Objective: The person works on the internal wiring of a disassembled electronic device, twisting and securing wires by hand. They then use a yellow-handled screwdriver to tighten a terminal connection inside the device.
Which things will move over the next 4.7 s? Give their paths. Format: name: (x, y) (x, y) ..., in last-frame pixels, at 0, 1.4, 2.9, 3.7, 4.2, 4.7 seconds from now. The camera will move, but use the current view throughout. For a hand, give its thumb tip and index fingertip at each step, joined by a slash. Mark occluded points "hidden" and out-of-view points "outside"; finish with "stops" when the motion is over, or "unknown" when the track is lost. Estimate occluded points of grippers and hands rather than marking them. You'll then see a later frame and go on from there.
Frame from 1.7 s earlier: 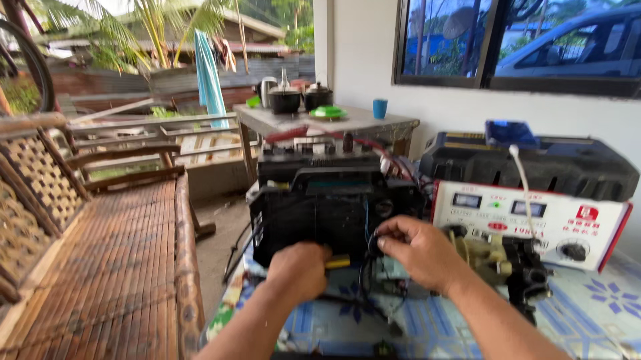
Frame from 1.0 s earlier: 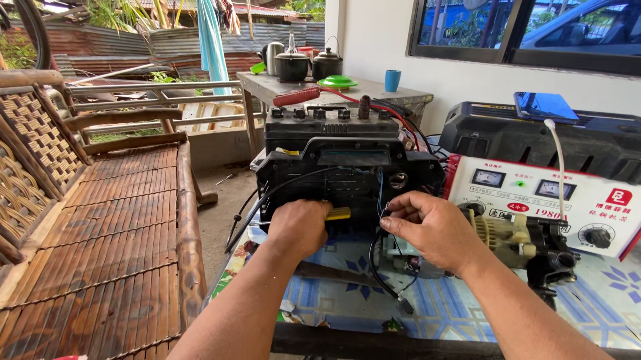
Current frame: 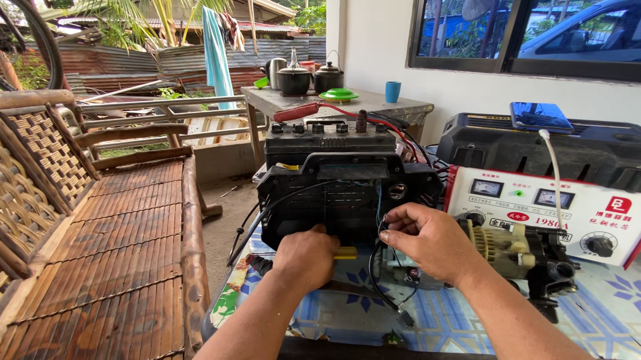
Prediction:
yellow-handled screwdriver: (343, 253) (348, 197) (373, 208) (373, 213) stops
wires with blue connector: (381, 230) (378, 225) (413, 191) (399, 210) stops
left hand: (323, 259)/(336, 248) (354, 211)/(349, 206) (385, 211)/(382, 220) (386, 217)/(382, 226) stops
right hand: (382, 237)/(386, 225) (383, 230)/(384, 222) (421, 191)/(413, 188) (403, 213)/(400, 208) stops

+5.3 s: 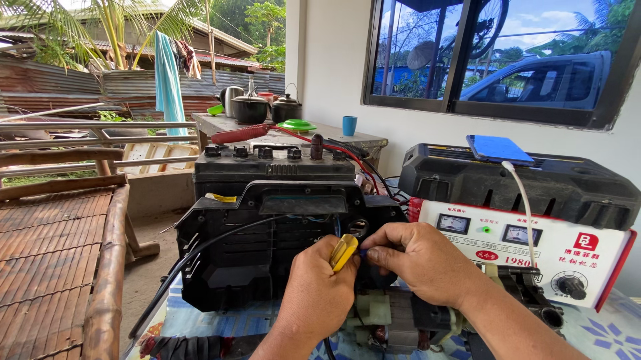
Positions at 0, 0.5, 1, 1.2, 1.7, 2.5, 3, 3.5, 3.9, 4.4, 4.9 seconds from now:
yellow-handled screwdriver: (343, 253) (340, 249) (347, 252) (346, 251) (356, 257) (342, 249) (353, 256) (347, 249) (345, 250) (348, 254) (357, 261)
wires with blue connector: (362, 253) (373, 242) (371, 249) (369, 249) (373, 254) (363, 248) (370, 251) (365, 246) (367, 247) (368, 251) (374, 256)
left hand: (356, 257)/(353, 272) (354, 253)/(354, 268) (359, 257)/(357, 271) (359, 256)/(358, 271) (361, 266)/(363, 270) (354, 254)/(352, 270) (359, 262)/(361, 269) (359, 251)/(358, 262) (361, 259)/(356, 267) (355, 260)/(355, 273) (361, 271)/(361, 275)
right hand: (364, 253)/(361, 253) (380, 244)/(377, 241) (376, 253)/(372, 244) (372, 250)/(371, 250) (369, 252)/(364, 253) (370, 247)/(369, 248) (367, 247)/(368, 259) (371, 243)/(366, 238) (371, 249)/(370, 246) (370, 252)/(368, 253) (368, 253)/(366, 257)

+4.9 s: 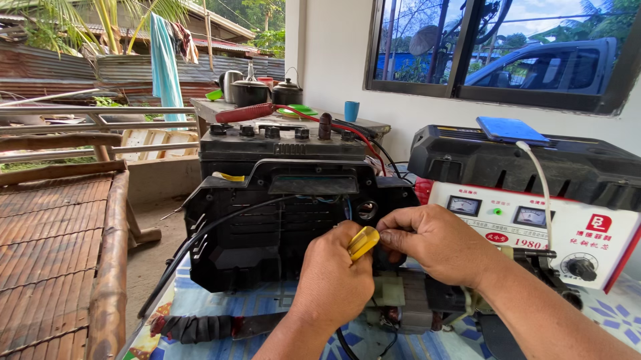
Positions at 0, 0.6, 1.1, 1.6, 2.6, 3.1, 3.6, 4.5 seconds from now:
yellow-handled screwdriver: (363, 243) (361, 243) (352, 236) (359, 241) (350, 235) (310, 216) (323, 217) (329, 218)
wires with blue connector: (380, 238) (377, 236) (373, 231) (376, 235) (371, 232) (352, 227) (352, 234) (360, 234)
left hand: (367, 252)/(367, 257) (362, 253)/(367, 250) (364, 243)/(364, 250) (360, 249)/(366, 244) (363, 239)/(363, 246) (335, 218)/(334, 229) (341, 232)/(342, 234) (343, 240)/(353, 238)
right hand: (374, 235)/(372, 239) (373, 233)/(372, 240) (375, 232)/(377, 237) (373, 230)/(374, 245) (375, 232)/(377, 238) (376, 246)/(370, 231) (371, 246)/(373, 245) (376, 251)/(386, 249)

